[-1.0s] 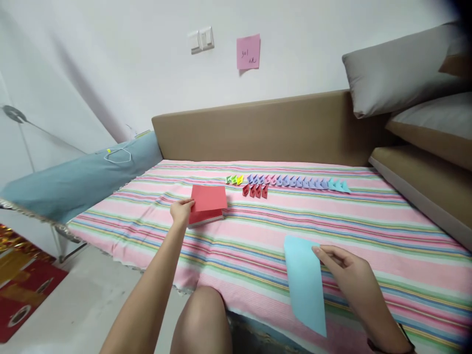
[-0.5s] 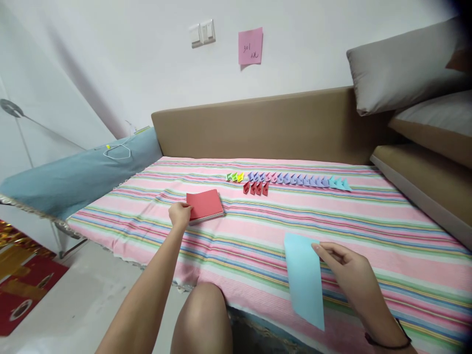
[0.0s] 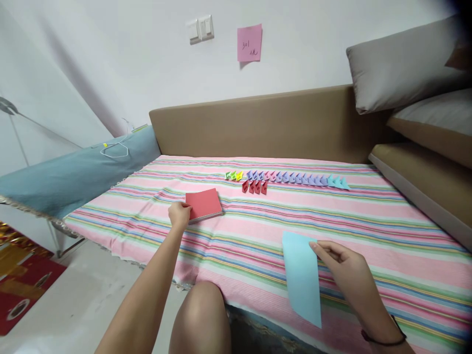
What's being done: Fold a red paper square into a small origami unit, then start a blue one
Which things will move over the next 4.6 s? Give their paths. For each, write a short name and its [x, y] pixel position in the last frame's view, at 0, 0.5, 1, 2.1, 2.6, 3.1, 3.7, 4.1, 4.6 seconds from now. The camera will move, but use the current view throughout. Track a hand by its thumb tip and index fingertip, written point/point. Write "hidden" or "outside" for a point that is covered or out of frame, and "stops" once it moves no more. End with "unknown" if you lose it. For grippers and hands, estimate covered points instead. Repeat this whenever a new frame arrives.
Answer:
light blue paper sheet: [302, 277] [302, 275] [305, 265] [305, 261] [305, 261] [305, 261] [297, 248] stops
left hand: [190, 207]/[190, 206] [216, 195]/[213, 190] [306, 233]/[297, 243] [319, 263]/[311, 258] [319, 263]/[312, 259] [319, 262]/[312, 259] [310, 251]/[303, 250] stops
right hand: [311, 244]/[309, 247] [312, 241]/[310, 248] [317, 236]/[313, 243] [326, 234]/[319, 238] [325, 234]/[320, 240] [325, 235]/[320, 241] [313, 246]/[312, 246] [309, 247]/[306, 247] [310, 246]/[306, 248]

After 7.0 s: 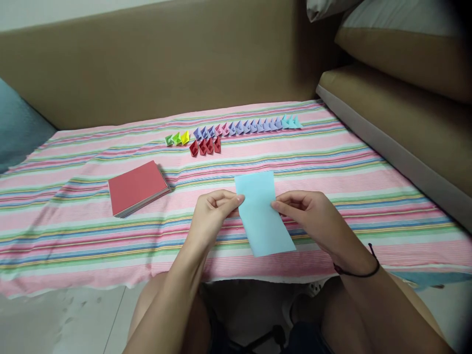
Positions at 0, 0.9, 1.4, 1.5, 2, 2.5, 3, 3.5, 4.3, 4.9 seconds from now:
light blue paper sheet: [262, 213] [258, 226] [258, 224] [258, 226] [258, 226] [263, 221] [266, 222] stops
left hand: [246, 196]/[243, 202] [249, 200]/[247, 208] [250, 197]/[247, 203] [254, 204]/[251, 199] [240, 196]/[232, 188] [220, 183]/[218, 180] [249, 217]/[256, 216] [249, 218]/[253, 218] [251, 222]/[253, 215] [251, 223]/[250, 203]
right hand: [272, 204]/[271, 207] [267, 211]/[267, 217] [268, 211]/[266, 215] [266, 211]/[264, 214] [266, 212]/[264, 216] [273, 210]/[273, 217] [272, 215]/[275, 221] stops

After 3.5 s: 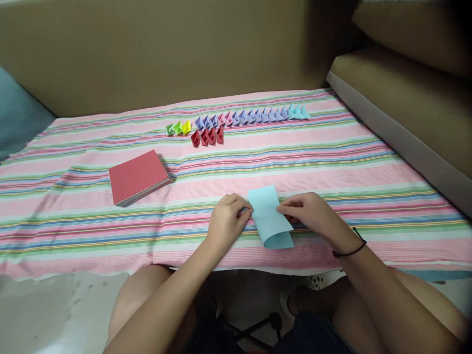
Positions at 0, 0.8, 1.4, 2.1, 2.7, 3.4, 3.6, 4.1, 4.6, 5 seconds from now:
light blue paper sheet: [268, 215] [269, 215] [269, 215] [265, 217] [265, 221] [279, 203] [278, 202] [272, 206] [265, 219] [267, 239]
left hand: [251, 210]/[254, 210] [252, 214]/[254, 208] [253, 215]/[252, 195] [253, 194]/[253, 202] [256, 219]/[255, 190] [264, 245]/[288, 255] [260, 240]/[284, 253] [256, 226]/[272, 235] [239, 197]/[242, 188] [248, 193]/[245, 187]
right hand: [276, 209]/[278, 214] [276, 210]/[277, 213] [277, 209]/[277, 214] [280, 206]/[279, 211] [283, 210]/[276, 212] [305, 214]/[288, 213] [302, 213]/[289, 211] [294, 210]/[283, 206] [282, 209]/[277, 213] [270, 214]/[270, 222]

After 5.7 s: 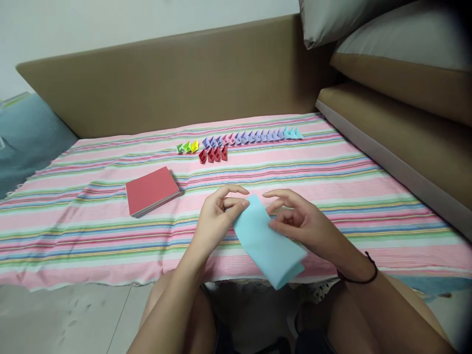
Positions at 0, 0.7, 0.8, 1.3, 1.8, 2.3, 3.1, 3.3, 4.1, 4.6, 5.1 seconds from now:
light blue paper sheet: [266, 242] [267, 239] [270, 230] [270, 225] [267, 225] [263, 213] [257, 199] [262, 197] [268, 226] stops
left hand: [251, 201]/[249, 196] [254, 204]/[248, 192] [257, 206]/[251, 199] [247, 197]/[243, 197] [226, 186]/[226, 186] [268, 209]/[269, 212] [253, 197]/[242, 183] [244, 192]/[240, 183] [265, 216]/[271, 205] stops
right hand: [271, 223]/[263, 196] [272, 223]/[263, 192] [276, 217]/[269, 186] [278, 214]/[273, 183] [277, 215]/[271, 184] [279, 206]/[280, 175] [286, 198]/[286, 204] [293, 196]/[293, 200] [284, 204]/[280, 209] stops

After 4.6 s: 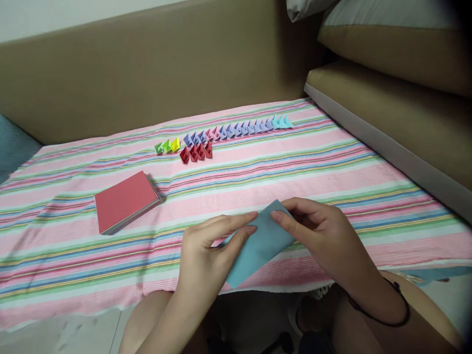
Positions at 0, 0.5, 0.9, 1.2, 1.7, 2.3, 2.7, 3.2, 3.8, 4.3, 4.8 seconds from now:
left hand: [252, 230]/[258, 217] [252, 229]/[260, 217] [251, 223]/[255, 215] [252, 221]/[254, 213] [248, 221]/[256, 213] [254, 225]/[267, 220] [251, 224]/[269, 217] [254, 230]/[269, 213] [256, 242]/[271, 214] [256, 239]/[270, 216] [256, 242]/[270, 218]
right hand: [274, 213]/[269, 219] [273, 211]/[267, 216] [270, 206]/[267, 212] [268, 208]/[265, 213] [269, 212]/[270, 216] [269, 211]/[270, 205] [270, 247]/[260, 241] [267, 251]/[255, 237] [271, 260]/[259, 258] [267, 263]/[258, 245] [285, 248]/[280, 234]

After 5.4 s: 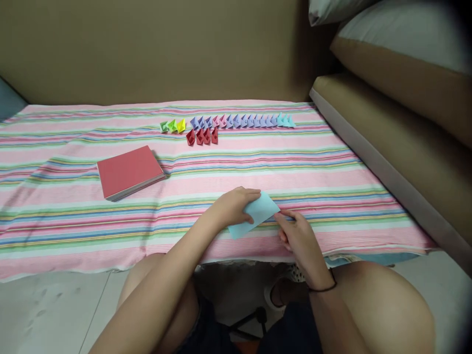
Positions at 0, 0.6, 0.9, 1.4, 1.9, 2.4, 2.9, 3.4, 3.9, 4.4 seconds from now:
light blue paper sheet: [254, 213] [257, 207] [263, 204] [256, 177] [236, 165] [246, 169] [219, 156] [235, 165] [255, 202] [240, 216]
left hand: [251, 222]/[263, 195] [256, 199]/[258, 201] [252, 198]/[254, 199] [245, 184]/[242, 176] [236, 178]/[230, 173] [240, 181]/[234, 186] [218, 170]/[216, 173] [233, 179]/[227, 182] [251, 199]/[249, 198] [242, 189]/[245, 196]
right hand: [276, 212]/[277, 210] [277, 204]/[276, 195] [282, 194]/[279, 197] [296, 151]/[296, 152] [251, 180]/[252, 171] [247, 185]/[249, 182] [282, 181]/[285, 180] [267, 186]/[268, 194] [258, 194]/[256, 172] [247, 188]/[247, 173]

